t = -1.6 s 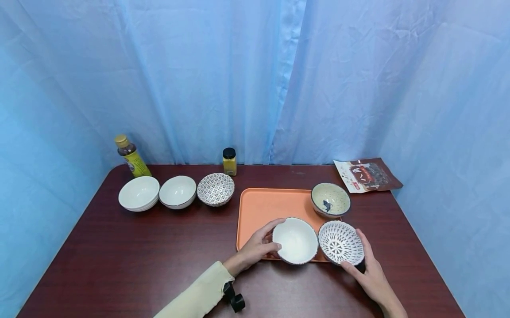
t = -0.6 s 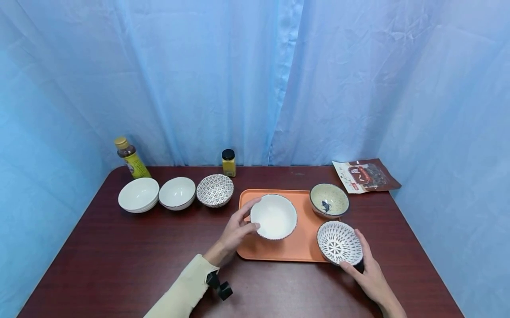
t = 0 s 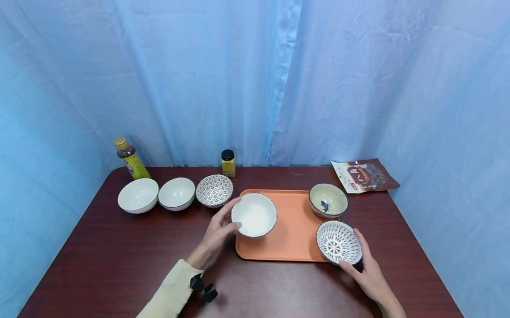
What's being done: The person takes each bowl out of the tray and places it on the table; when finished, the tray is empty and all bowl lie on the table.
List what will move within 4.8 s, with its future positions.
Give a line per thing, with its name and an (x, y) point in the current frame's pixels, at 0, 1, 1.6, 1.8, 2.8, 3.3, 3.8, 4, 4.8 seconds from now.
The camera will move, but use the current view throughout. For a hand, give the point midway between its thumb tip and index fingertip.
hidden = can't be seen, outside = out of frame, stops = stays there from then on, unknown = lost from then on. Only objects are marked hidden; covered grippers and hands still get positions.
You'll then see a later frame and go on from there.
plain white bowl with dark speckled rim: (254, 216) (219, 227) (210, 226) stops
left hand: (245, 209) (211, 223) (203, 222) (202, 222) (187, 213) (193, 197) (243, 190) (260, 187) (294, 190)

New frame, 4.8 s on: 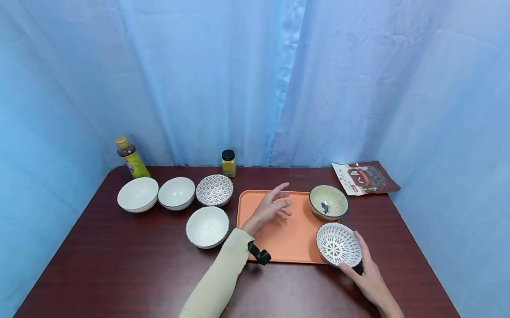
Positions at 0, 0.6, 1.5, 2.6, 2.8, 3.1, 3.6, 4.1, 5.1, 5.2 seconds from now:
beige bowl with blue fish motif: (328, 202) (328, 202) (329, 202) (325, 201) (320, 198) (313, 197) (302, 194) (285, 195) (247, 193) (242, 194)
left hand: (294, 191) (307, 193) (319, 194) (316, 194) (312, 191) (304, 189) (292, 186) (274, 189) (236, 188) (232, 189)

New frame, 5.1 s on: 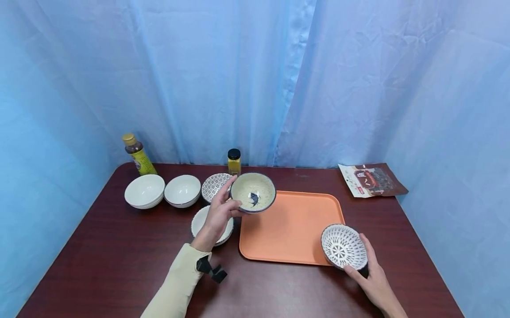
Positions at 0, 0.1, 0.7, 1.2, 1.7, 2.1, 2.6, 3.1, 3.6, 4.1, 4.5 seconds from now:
beige bowl with blue fish motif: (253, 193) (247, 193) (218, 197) (194, 199) (175, 207) (166, 216) (165, 225) (168, 226) stops
left hand: (242, 188) (237, 188) (209, 193) (183, 198) (166, 205) (158, 214) (156, 223) (160, 224) (161, 223) (151, 221) (134, 215)

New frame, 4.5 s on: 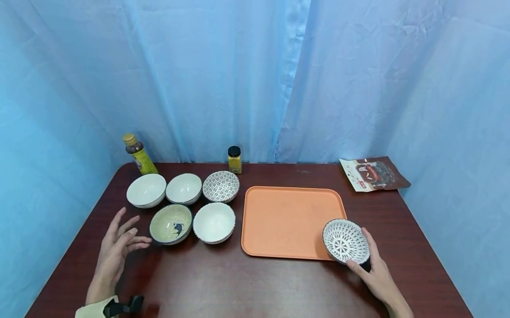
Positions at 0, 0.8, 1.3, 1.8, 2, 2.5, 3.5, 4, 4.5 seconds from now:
left hand: (136, 214) (191, 185) (237, 184) (267, 189) (277, 192) (300, 202) (329, 224) (334, 226) (337, 228)

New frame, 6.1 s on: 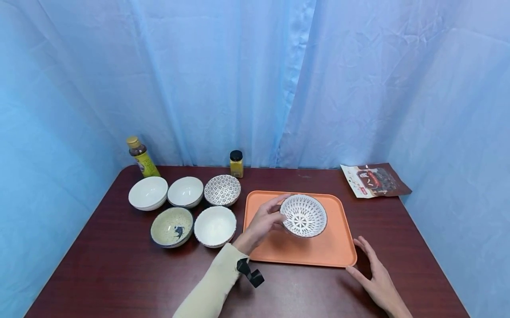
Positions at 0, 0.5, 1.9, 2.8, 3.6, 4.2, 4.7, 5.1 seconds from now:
white bowl with radial dash pattern: (303, 216) (281, 206) (209, 199) (155, 203) (126, 219) (126, 229) stops
left hand: (292, 204) (268, 195) (198, 193) (144, 201) (115, 218) (114, 229) stops

